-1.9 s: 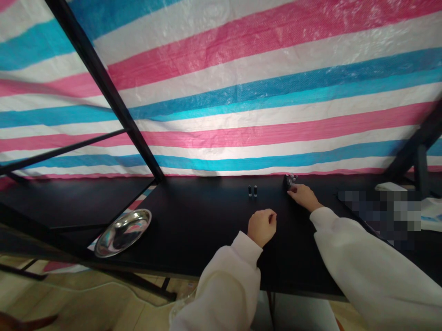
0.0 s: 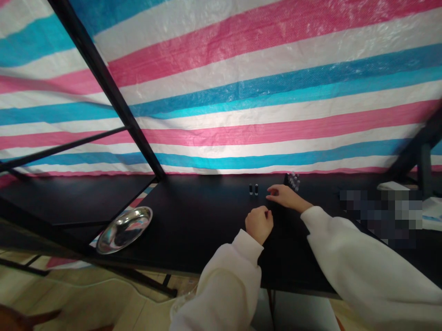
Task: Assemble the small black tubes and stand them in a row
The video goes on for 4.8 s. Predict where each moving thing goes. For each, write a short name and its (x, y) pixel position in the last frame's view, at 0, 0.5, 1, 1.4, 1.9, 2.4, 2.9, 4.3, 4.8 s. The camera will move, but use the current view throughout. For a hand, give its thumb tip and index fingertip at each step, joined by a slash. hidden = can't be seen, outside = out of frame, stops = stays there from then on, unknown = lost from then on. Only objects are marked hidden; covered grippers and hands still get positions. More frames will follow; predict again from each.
small black tube: (256, 188) (257, 188) (273, 186) (279, 188) (271, 203) (267, 203) (260, 199) (274, 202) (280, 199)
small clear cap: (256, 194) (256, 193) (271, 194) (277, 196) (275, 198) (273, 201) (270, 203) (284, 198) (291, 196)
left hand: (269, 212)/(270, 216) (270, 214)/(270, 218) (272, 212)/(273, 217) (274, 206)/(275, 209) (277, 205)/(274, 202) (272, 200)/(270, 204) (263, 195)/(262, 200) (275, 205)/(275, 203) (274, 207)/(274, 207)
right hand: (269, 198)/(269, 194) (257, 193)/(259, 194) (269, 191)/(269, 191) (276, 193)/(274, 188) (278, 203)/(269, 197) (274, 205)/(268, 201) (273, 204)/(269, 201) (276, 203)/(274, 200) (280, 198)/(280, 196)

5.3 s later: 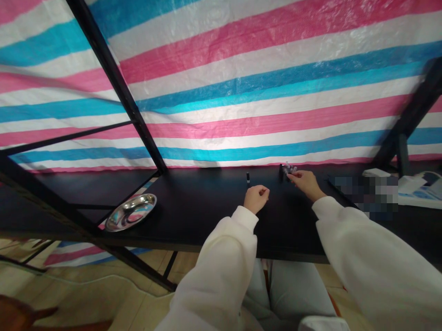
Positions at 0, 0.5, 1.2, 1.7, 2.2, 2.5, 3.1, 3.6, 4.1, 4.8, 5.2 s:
small clear cap: (294, 170) hidden hidden hidden (292, 182) (298, 180) (290, 181) (288, 182) (291, 183) (291, 182) hidden
right hand: (288, 175)/(290, 179) (285, 179)/(287, 182) (283, 178)/(284, 181) (282, 179)/(284, 181) (288, 181)/(290, 184) (295, 186)/(296, 187) (289, 182)/(291, 184) (288, 182)/(291, 183) (290, 184)/(292, 184) (288, 196)/(291, 195) (273, 187)/(272, 189)

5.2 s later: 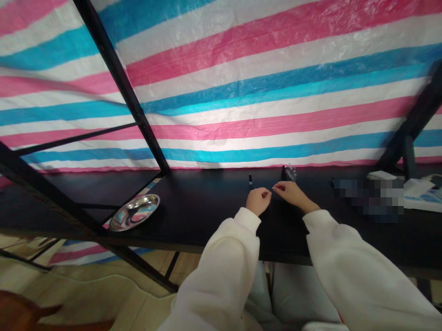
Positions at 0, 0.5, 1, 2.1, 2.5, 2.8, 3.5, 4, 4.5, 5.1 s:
small black tube: (250, 179) (250, 179) (250, 178) (266, 183) (267, 184) (265, 183) stops
small clear cap: (250, 184) (250, 184) hidden (273, 184) (274, 186) (274, 186) (273, 186) (273, 186) (274, 186) hidden
left hand: (269, 193)/(271, 198) (253, 190)/(252, 189) (254, 184)/(248, 178) (274, 185)/(272, 185) (276, 185)/(274, 185) (272, 181)/(271, 185) (270, 180)/(268, 187) (269, 179)/(267, 187) (270, 180)/(269, 183) (266, 177)/(264, 188)

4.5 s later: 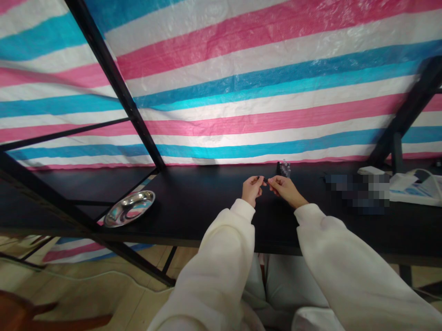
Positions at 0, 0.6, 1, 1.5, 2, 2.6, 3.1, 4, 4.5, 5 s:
left hand: (264, 175)/(264, 179) (261, 173)/(258, 184) (258, 174)/(258, 184) (257, 175)/(255, 184) (265, 175)/(263, 185) (262, 174)/(256, 186) (262, 175)/(256, 188) (262, 176)/(262, 183) (265, 177)/(265, 186) (257, 175)/(257, 183)

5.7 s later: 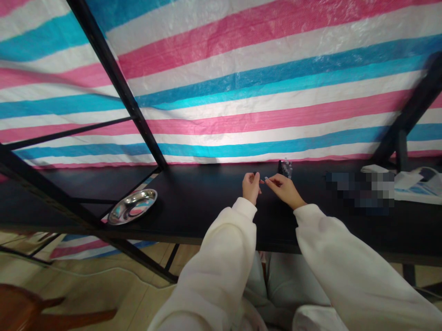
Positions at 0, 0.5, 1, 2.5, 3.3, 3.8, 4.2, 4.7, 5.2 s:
small black tube: (256, 175) (269, 177) (270, 178) (268, 178) (273, 185) (286, 180) (282, 178) stops
small clear cap: (267, 179) (272, 178) hidden hidden hidden hidden hidden hidden (288, 181)
left hand: (259, 173)/(257, 177) (269, 177)/(269, 176) (271, 178)/(273, 180) (271, 184)/(273, 188) (275, 190)/(276, 192) (272, 187)/(274, 189) stops
right hand: (266, 181)/(268, 186) (272, 176)/(272, 177) (272, 176)/(273, 179) (267, 181)/(266, 183) (274, 185)/(274, 185) (286, 178)/(288, 183) (281, 176)/(283, 181) (281, 178)/(282, 180) (287, 181)/(287, 183)

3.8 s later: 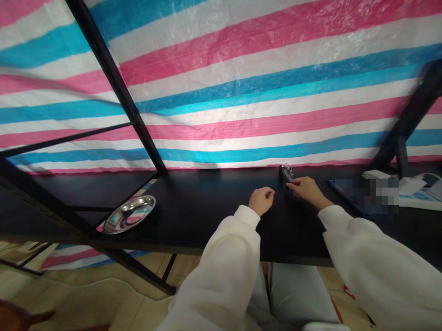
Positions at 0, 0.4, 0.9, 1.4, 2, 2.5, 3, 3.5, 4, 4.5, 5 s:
right hand: (288, 184)/(289, 188) (283, 182)/(284, 187) (282, 184)/(283, 185) (289, 186)/(289, 189) (290, 188)/(290, 188) (289, 187)/(290, 187) (290, 188)/(292, 187) (290, 188)/(292, 188) (292, 190)/(294, 189) (301, 191)/(299, 192) (316, 182)/(319, 171)

